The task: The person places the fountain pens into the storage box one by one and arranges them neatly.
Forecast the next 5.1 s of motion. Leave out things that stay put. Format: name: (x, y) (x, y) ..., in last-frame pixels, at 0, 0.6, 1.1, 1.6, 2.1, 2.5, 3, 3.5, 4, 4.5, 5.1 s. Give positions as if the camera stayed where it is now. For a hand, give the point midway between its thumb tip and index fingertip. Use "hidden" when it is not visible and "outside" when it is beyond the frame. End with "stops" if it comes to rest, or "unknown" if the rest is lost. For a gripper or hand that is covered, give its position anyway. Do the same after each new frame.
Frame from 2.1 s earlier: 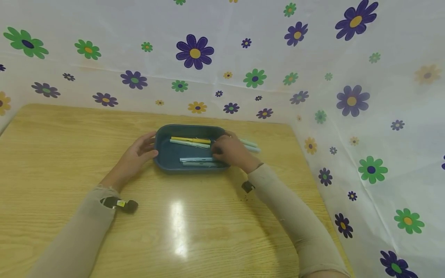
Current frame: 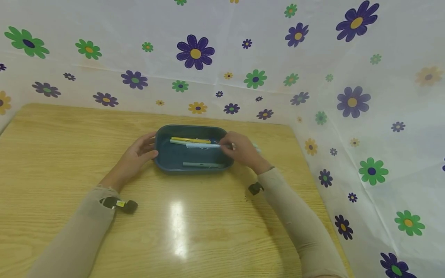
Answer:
light blue fountain pen: (205, 145) (214, 143) (222, 141) (228, 140) (236, 136) (239, 136) (242, 135) (244, 132) (243, 135) (242, 137) (241, 140)
right hand: (222, 146) (231, 144) (238, 143) (243, 143) (251, 140) (253, 140) (256, 140) (258, 138) (255, 139) (252, 140) (251, 139)

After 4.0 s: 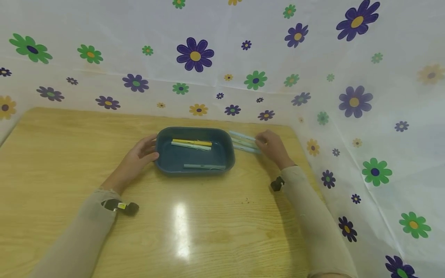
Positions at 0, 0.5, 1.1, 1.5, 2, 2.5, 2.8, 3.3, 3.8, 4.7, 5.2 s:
right hand: (256, 140) (253, 141) (252, 140) (253, 139) (252, 140) (253, 139) (253, 139) (253, 138) (241, 137) (226, 140) (219, 142)

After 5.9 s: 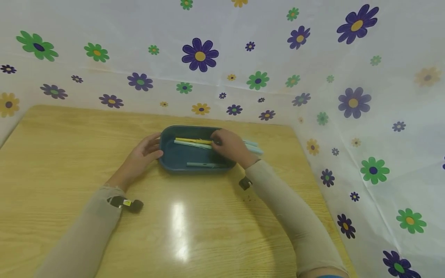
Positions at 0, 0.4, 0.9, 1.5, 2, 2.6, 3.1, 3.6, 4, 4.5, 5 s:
pale green fountain pen: (193, 144) (194, 145) (193, 145) (192, 143) (193, 141) (193, 141) (195, 141) (198, 141) (200, 142) (206, 142) (212, 142)
right hand: (214, 142) (212, 145) (212, 147) (210, 145) (211, 142) (213, 142) (214, 143) (216, 143) (219, 143) (225, 144) (231, 145)

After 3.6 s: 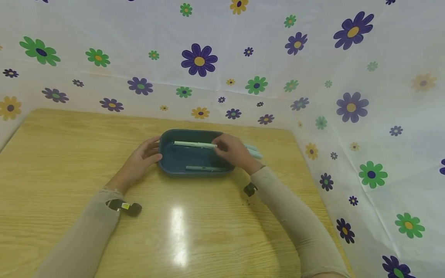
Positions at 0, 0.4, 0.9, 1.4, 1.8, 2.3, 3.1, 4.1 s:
pale green fountain pen: (197, 144) (200, 145) (205, 145) (211, 146) (217, 146) (226, 148) (241, 150) (250, 153)
right hand: (215, 146) (218, 146) (224, 147) (230, 148) (236, 149) (245, 151) (257, 153) (264, 158)

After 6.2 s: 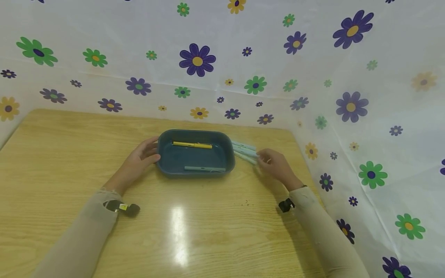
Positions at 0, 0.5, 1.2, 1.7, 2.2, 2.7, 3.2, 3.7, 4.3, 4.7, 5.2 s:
right hand: (257, 157) (253, 155) (248, 151) (240, 151) (231, 149) (219, 147) (211, 147) (208, 149) (209, 155) (209, 154) (208, 150)

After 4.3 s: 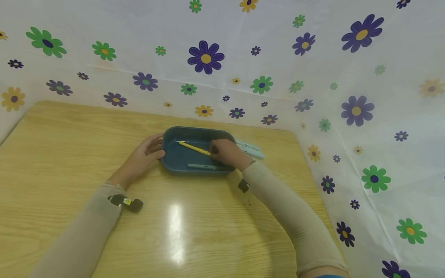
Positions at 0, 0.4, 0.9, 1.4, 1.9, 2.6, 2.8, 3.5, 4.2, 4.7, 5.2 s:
yellow fountain pen: (197, 149) (197, 150) (196, 148) (197, 145) (199, 146) (206, 145) (210, 145) (217, 143) (227, 136) (234, 137) (239, 136)
right hand: (213, 154) (212, 152) (212, 148) (213, 147) (216, 148) (223, 147) (226, 147) (233, 145) (243, 140) (250, 141) (254, 141)

